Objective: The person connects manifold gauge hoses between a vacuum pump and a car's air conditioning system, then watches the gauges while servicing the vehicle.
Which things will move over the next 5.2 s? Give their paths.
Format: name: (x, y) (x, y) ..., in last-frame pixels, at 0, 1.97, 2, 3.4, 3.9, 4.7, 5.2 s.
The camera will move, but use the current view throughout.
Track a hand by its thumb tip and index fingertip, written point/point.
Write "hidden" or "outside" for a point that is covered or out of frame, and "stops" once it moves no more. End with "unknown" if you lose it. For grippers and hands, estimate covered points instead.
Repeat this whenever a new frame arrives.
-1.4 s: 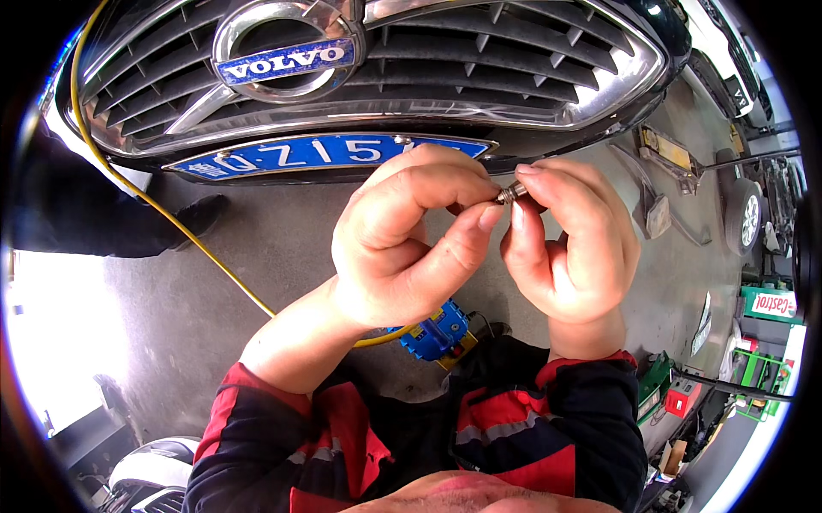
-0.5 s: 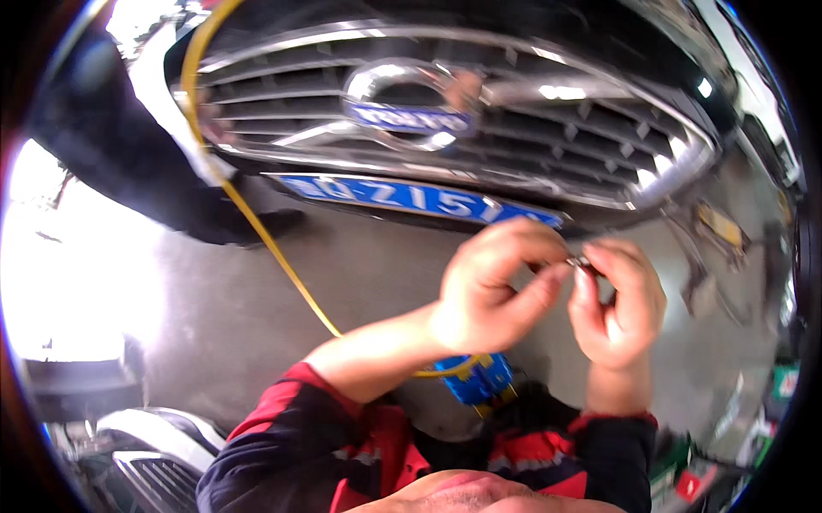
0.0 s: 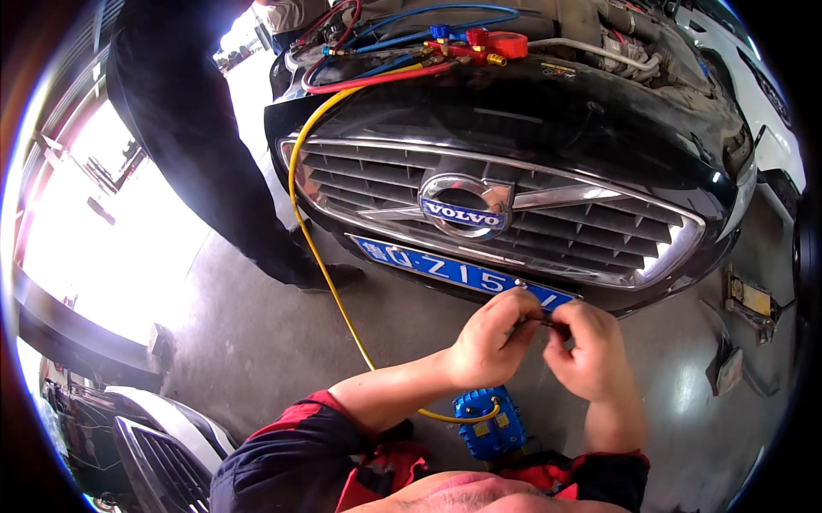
small metal valve fitting: (546, 322) (300, 65) (300, 66) hidden (308, 47) stops
left hand: (530, 323)/(540, 313) (311, 72)/(310, 78) (311, 71)/(310, 77) (313, 76)/(317, 71) (302, 82)/(301, 74) (340, 89)/(315, 84) (327, 83)/(312, 98)
right hand: (549, 334)/(555, 321) (534, 115)/(542, 94) (534, 116)/(542, 95) (532, 116)/(538, 104) (532, 120)/(538, 108) (529, 115)/(534, 103) (527, 108)/(531, 97)

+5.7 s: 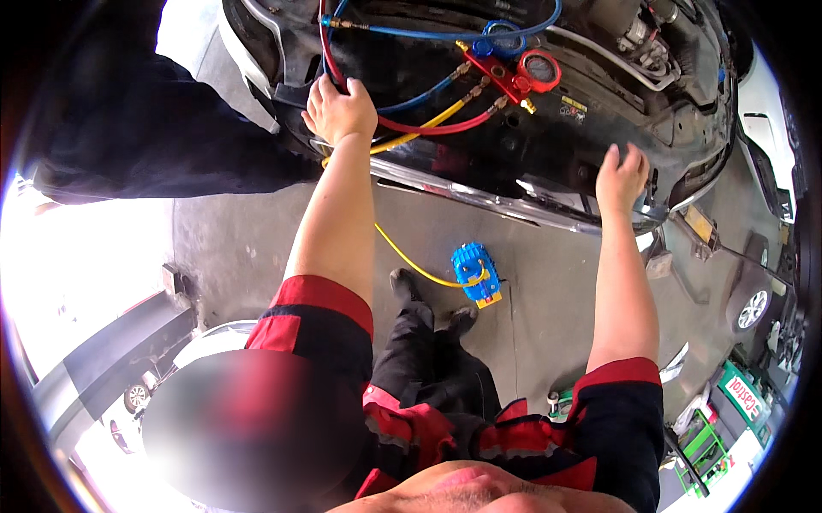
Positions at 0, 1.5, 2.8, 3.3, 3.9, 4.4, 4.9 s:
right hand: (612, 146)/(629, 142) (602, 162)/(616, 155) stops

